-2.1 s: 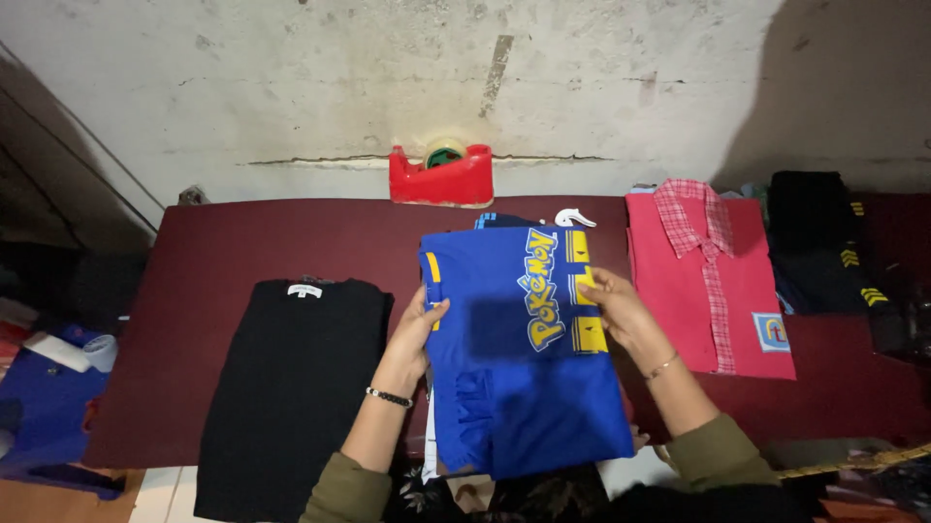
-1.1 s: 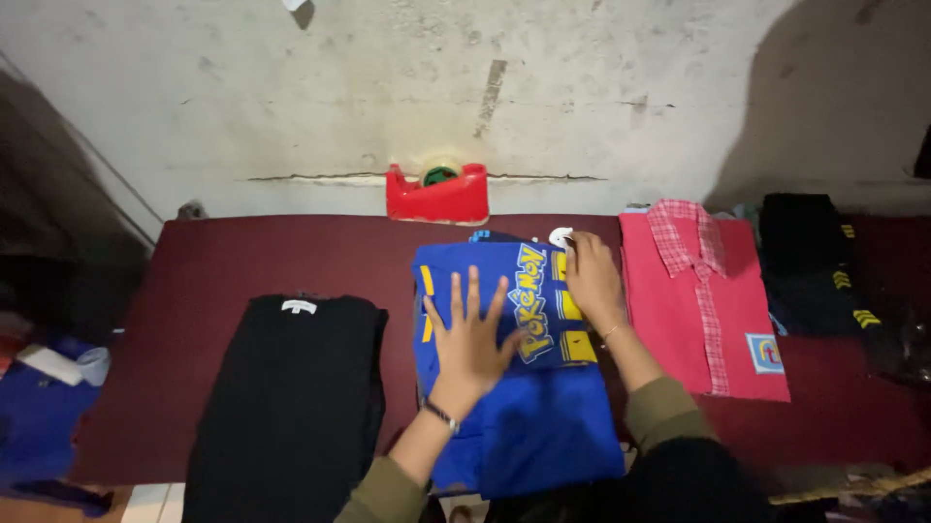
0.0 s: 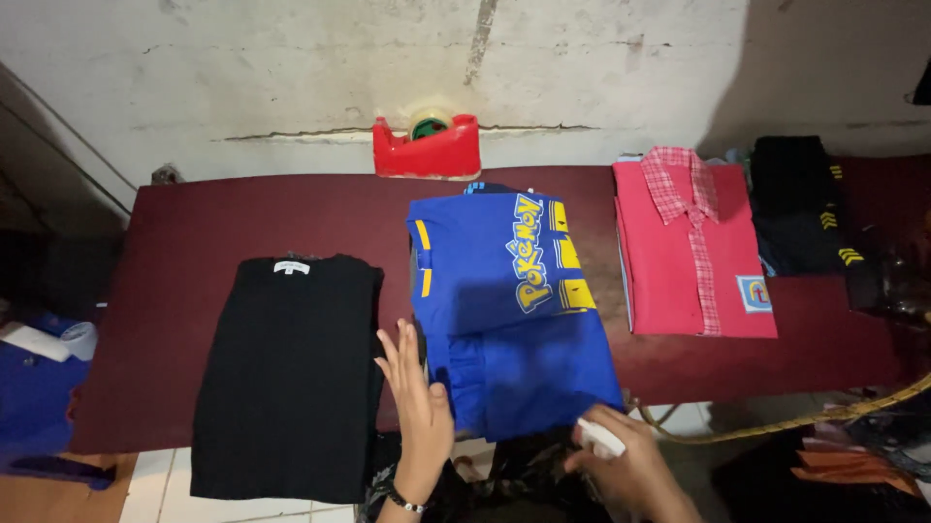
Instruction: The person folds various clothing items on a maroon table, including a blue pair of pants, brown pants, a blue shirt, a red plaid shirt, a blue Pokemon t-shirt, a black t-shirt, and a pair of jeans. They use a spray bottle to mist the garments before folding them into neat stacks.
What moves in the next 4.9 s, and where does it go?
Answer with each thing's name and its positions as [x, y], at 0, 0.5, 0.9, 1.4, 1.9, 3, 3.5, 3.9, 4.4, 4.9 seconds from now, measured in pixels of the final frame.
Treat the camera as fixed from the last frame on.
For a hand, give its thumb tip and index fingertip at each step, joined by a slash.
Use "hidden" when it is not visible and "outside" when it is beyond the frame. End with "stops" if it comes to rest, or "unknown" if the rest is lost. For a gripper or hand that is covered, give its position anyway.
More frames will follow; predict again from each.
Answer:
blue Pokemon t-shirt: [509, 312] [509, 312] [509, 312] [508, 325] [522, 330] [503, 318] stops
clear spray bottle with white trigger: [614, 468] [645, 369] [648, 344] [685, 460] [695, 392] [648, 293] [696, 406] [609, 287] stops
left hand: [440, 382]/[404, 326] [473, 388]/[455, 334] [536, 228]/[541, 199] [584, 209]/[575, 187] [538, 188]/[541, 189] [533, 198]/[520, 163] [396, 279]/[376, 253] [469, 342]/[446, 295] [466, 352]/[430, 306] [448, 239]/[442, 212]
right hand: [566, 454]/[589, 437] [605, 340]/[628, 330] [635, 307]/[631, 299] [721, 424]/[678, 413] [691, 366]/[698, 311] [629, 266]/[684, 202] [657, 394]/[676, 308] [614, 265]/[645, 237] [527, 339]/[556, 286] [560, 218]/[556, 220]

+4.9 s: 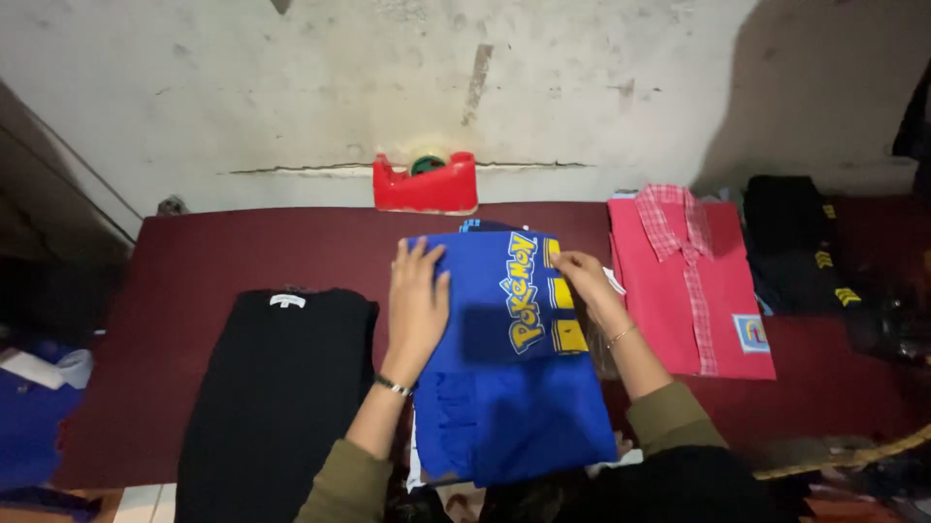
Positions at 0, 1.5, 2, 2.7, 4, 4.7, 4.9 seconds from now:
folded black t-shirt: [279, 407] [279, 407] [279, 407] [296, 403] [308, 336] [295, 350] [292, 354]
left hand: [444, 275]/[438, 248] [374, 390]/[341, 337] outside/[323, 483] outside/[275, 490] [292, 461]/[286, 452] [281, 465]/[280, 459] [273, 457]/[274, 461]
right hand: [555, 252]/[552, 253] [593, 334]/[573, 303] outside [397, 449]/[386, 461] [373, 361]/[344, 360] [401, 483]/[388, 480] [394, 501]/[379, 498]

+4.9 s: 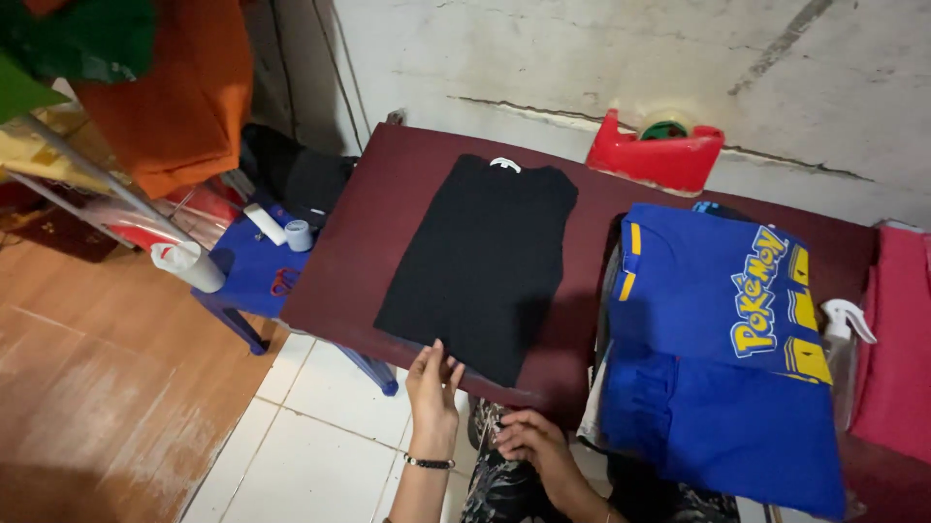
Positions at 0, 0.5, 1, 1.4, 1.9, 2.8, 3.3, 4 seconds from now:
folded black t-shirt: [480, 264] [473, 252] [409, 287] [377, 240] [362, 239] stops
folded blue jeans: hidden [491, 201] [491, 201] [491, 201] [491, 201] [504, 267] [511, 269] [488, 352]
left hand: [437, 346]/[434, 350] [436, 308]/[431, 289] [383, 348]/[366, 316] [360, 303]/[333, 294] [436, 374]/[432, 365] [421, 324]/[410, 319] [481, 338]/[470, 327] [440, 452]/[404, 428]
right hand: [521, 429]/[508, 421] [529, 347]/[491, 332] [437, 201]/[411, 196] [448, 302]/[444, 289] [496, 373]/[488, 333] [492, 378]/[483, 350] [564, 366]/[536, 353] [512, 345]/[489, 351]

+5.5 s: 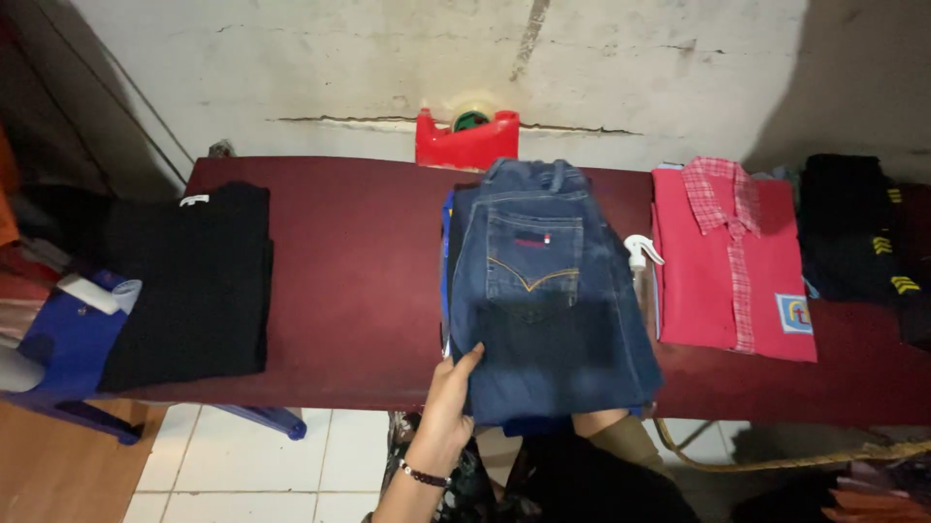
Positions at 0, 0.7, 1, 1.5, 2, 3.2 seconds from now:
left hand: [482, 347]/[493, 341] [483, 345]/[485, 337] [497, 352]/[472, 332] [478, 358]/[429, 314] [512, 405]/[532, 353] [523, 291]/[515, 241]
right hand: [626, 262]/[587, 250] [613, 337]/[635, 276] [612, 344]/[638, 283] [597, 330]/[634, 275] [558, 344]/[571, 289] [525, 324]/[549, 261]

